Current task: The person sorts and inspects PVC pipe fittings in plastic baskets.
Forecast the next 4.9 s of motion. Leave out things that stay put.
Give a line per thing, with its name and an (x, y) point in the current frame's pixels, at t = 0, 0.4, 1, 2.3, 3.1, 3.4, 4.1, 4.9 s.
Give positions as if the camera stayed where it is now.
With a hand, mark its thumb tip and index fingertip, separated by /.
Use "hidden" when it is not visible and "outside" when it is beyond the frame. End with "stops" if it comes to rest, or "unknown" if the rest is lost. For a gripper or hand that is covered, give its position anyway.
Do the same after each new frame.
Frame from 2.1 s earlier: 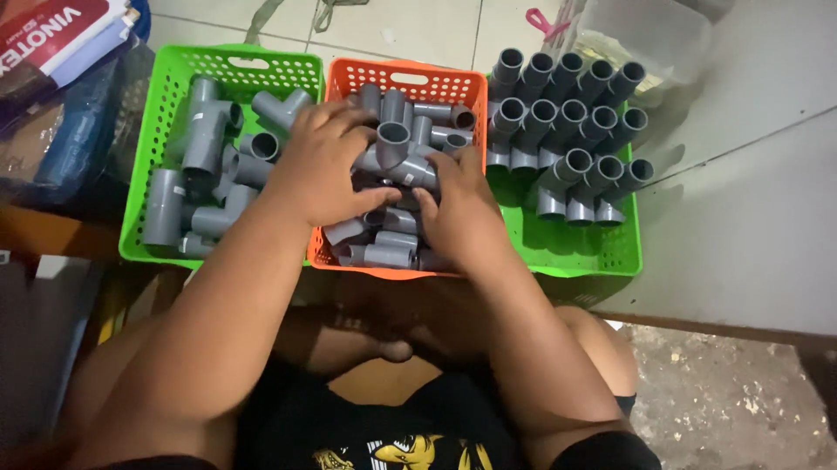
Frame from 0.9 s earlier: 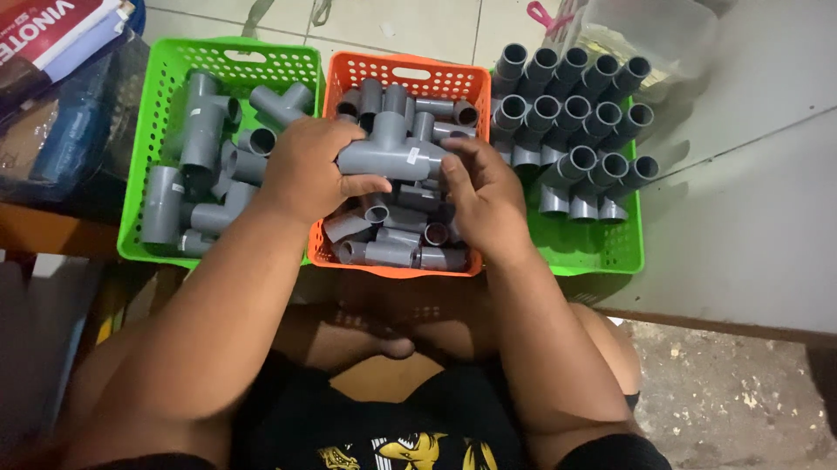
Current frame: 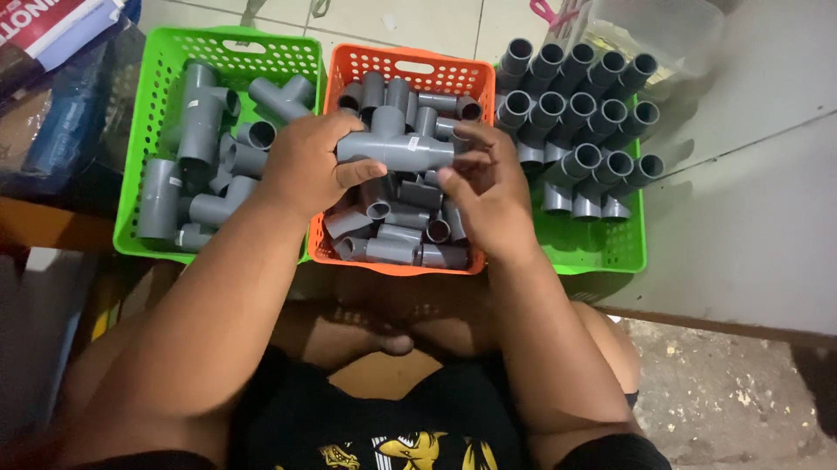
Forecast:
right hand: (444, 169)/(460, 126) (447, 181)/(455, 145) (466, 159)/(467, 134) (438, 179)/(458, 125) (457, 155)/(447, 132) (439, 177)/(454, 133) (454, 159)/(449, 137) (441, 188)/(454, 127)

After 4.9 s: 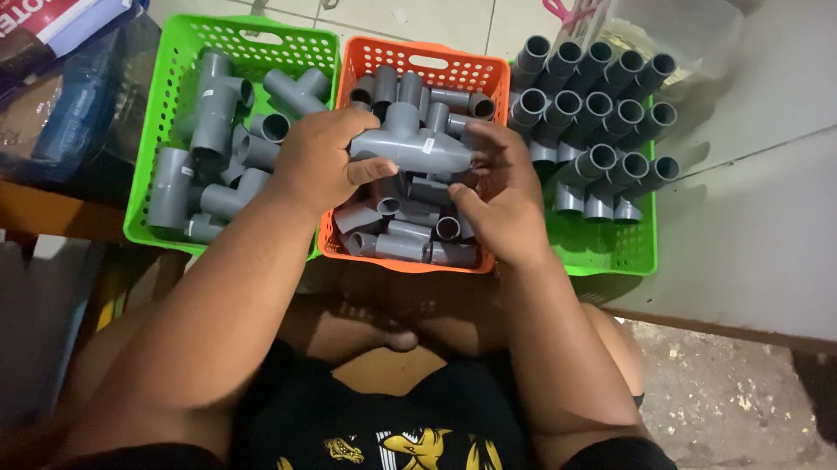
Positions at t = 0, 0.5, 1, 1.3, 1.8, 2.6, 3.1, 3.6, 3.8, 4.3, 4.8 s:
right hand: (455, 186)/(471, 124) (462, 185)/(477, 126) (461, 186)/(474, 127) (459, 186)/(466, 130) (455, 187)/(462, 137) (461, 163)/(456, 141) (465, 182)/(458, 141) (462, 187)/(458, 147) (462, 162)/(467, 125) (461, 161)/(471, 128) (480, 156)/(481, 131)

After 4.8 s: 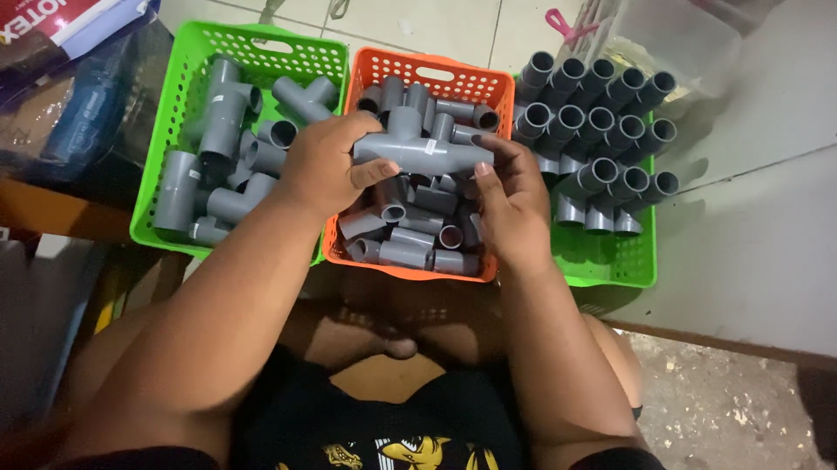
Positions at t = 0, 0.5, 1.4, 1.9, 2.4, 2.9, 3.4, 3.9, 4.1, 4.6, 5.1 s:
gray PVC tee fitting with white sticker: (404, 149) (407, 152) (409, 157) (407, 154) (404, 151) (380, 120) (378, 117) (337, 129) (301, 124) (233, 104) (242, 104)
left hand: (400, 160)/(378, 127) (404, 164)/(383, 129) (410, 171)/(389, 131) (403, 163)/(383, 134) (399, 153)/(379, 132) (377, 129)/(355, 105) (384, 132)/(363, 101) (334, 156)/(312, 119) (291, 153)/(265, 111) (187, 120)/(183, 76) (251, 140)/(220, 120)
right hand: (484, 166)/(485, 142) (452, 184)/(466, 138) (472, 170)/(471, 140) (468, 172)/(464, 148) (458, 177)/(463, 156) (465, 177)/(471, 159) (445, 185)/(449, 164) (441, 181)/(447, 158) (379, 193)/(384, 138) (227, 173)/(248, 106) (238, 183)/(270, 122)

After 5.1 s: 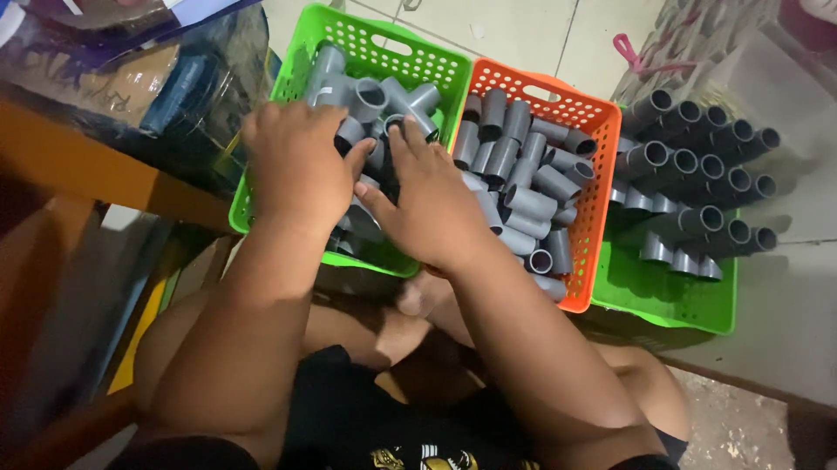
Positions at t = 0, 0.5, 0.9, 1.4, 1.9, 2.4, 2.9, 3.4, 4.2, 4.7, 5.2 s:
gray PVC tee fitting with white sticker: (353, 102) (374, 113) stops
gray PVC tee fitting: (672, 231) (672, 231) (672, 231) (672, 231) (672, 235) (642, 247) (629, 252) (621, 256) (623, 241) (536, 209) (511, 218)
left hand: (369, 143)/(341, 119) (415, 155)/(400, 112) (522, 235)/(519, 177) (668, 312)/(701, 263) (690, 254)/(696, 235) (653, 251)/(659, 252) (642, 261)/(643, 250) (624, 266)/(628, 252) (654, 241)/(615, 227) (520, 197)/(510, 169) (504, 234)/(514, 191)
right hand: (360, 189)/(393, 128) (398, 228)/(424, 149) (531, 243)/(571, 181) (799, 256)/(836, 241) (739, 271)/(724, 266) (749, 270)/(736, 268) (706, 244)/(657, 241) (711, 242)/(644, 249) (695, 246)/(665, 238) (609, 244)/(620, 217) (573, 233)/(576, 207)

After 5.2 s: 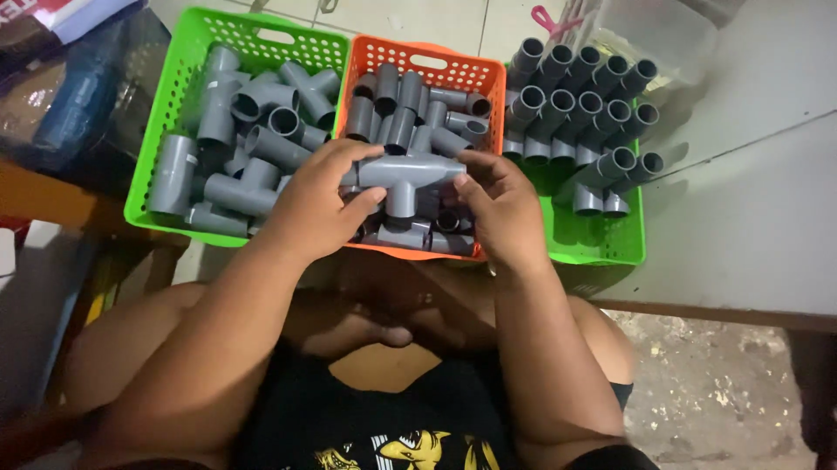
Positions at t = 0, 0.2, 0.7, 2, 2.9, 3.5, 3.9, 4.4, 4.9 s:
gray PVC tee fitting: (403, 178) (408, 182) (405, 183) (401, 173) (403, 168) (403, 171) (405, 186) (408, 196) (398, 190)
left hand: (382, 188)/(382, 145) (382, 182)/(372, 142) (389, 204)/(355, 160) (386, 185)/(356, 167) (375, 176)/(357, 147) (375, 182)/(359, 145) (365, 186)/(345, 178) (403, 223)/(366, 173) (369, 172)/(367, 160)
right hand: (457, 181)/(458, 157) (455, 185)/(458, 157) (466, 174)/(463, 159) (460, 181)/(458, 155) (453, 195)/(456, 167) (471, 173)/(462, 158) (454, 197)/(463, 174) (467, 169)/(460, 161) (439, 206)/(445, 189)

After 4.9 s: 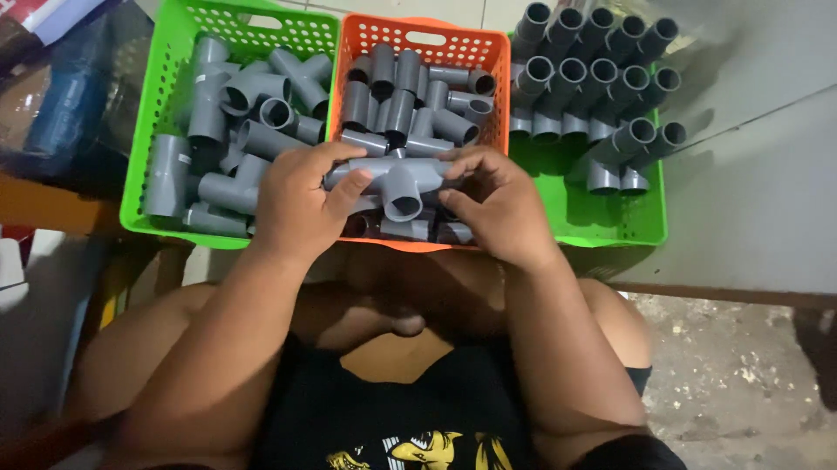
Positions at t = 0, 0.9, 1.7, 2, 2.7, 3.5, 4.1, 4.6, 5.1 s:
gray PVC tee fitting: (396, 181) (404, 169) (398, 179) (400, 185) (407, 192) (419, 157) (422, 161) (417, 164) (420, 170)
left hand: (364, 165)/(361, 152) (388, 185)/(360, 167) (389, 193)/(369, 146) (401, 206)/(373, 156) (401, 200)/(360, 173) (414, 178)/(374, 142) (418, 184)/(368, 166) (410, 184)/(373, 137) (415, 189)/(377, 148)
right hand: (442, 195)/(448, 177) (455, 193)/(462, 171) (452, 184)/(448, 157) (458, 171)/(443, 161) (466, 190)/(452, 163) (472, 163)/(472, 126) (479, 153)/(474, 131) (485, 153)/(472, 131) (484, 154)/(466, 131)

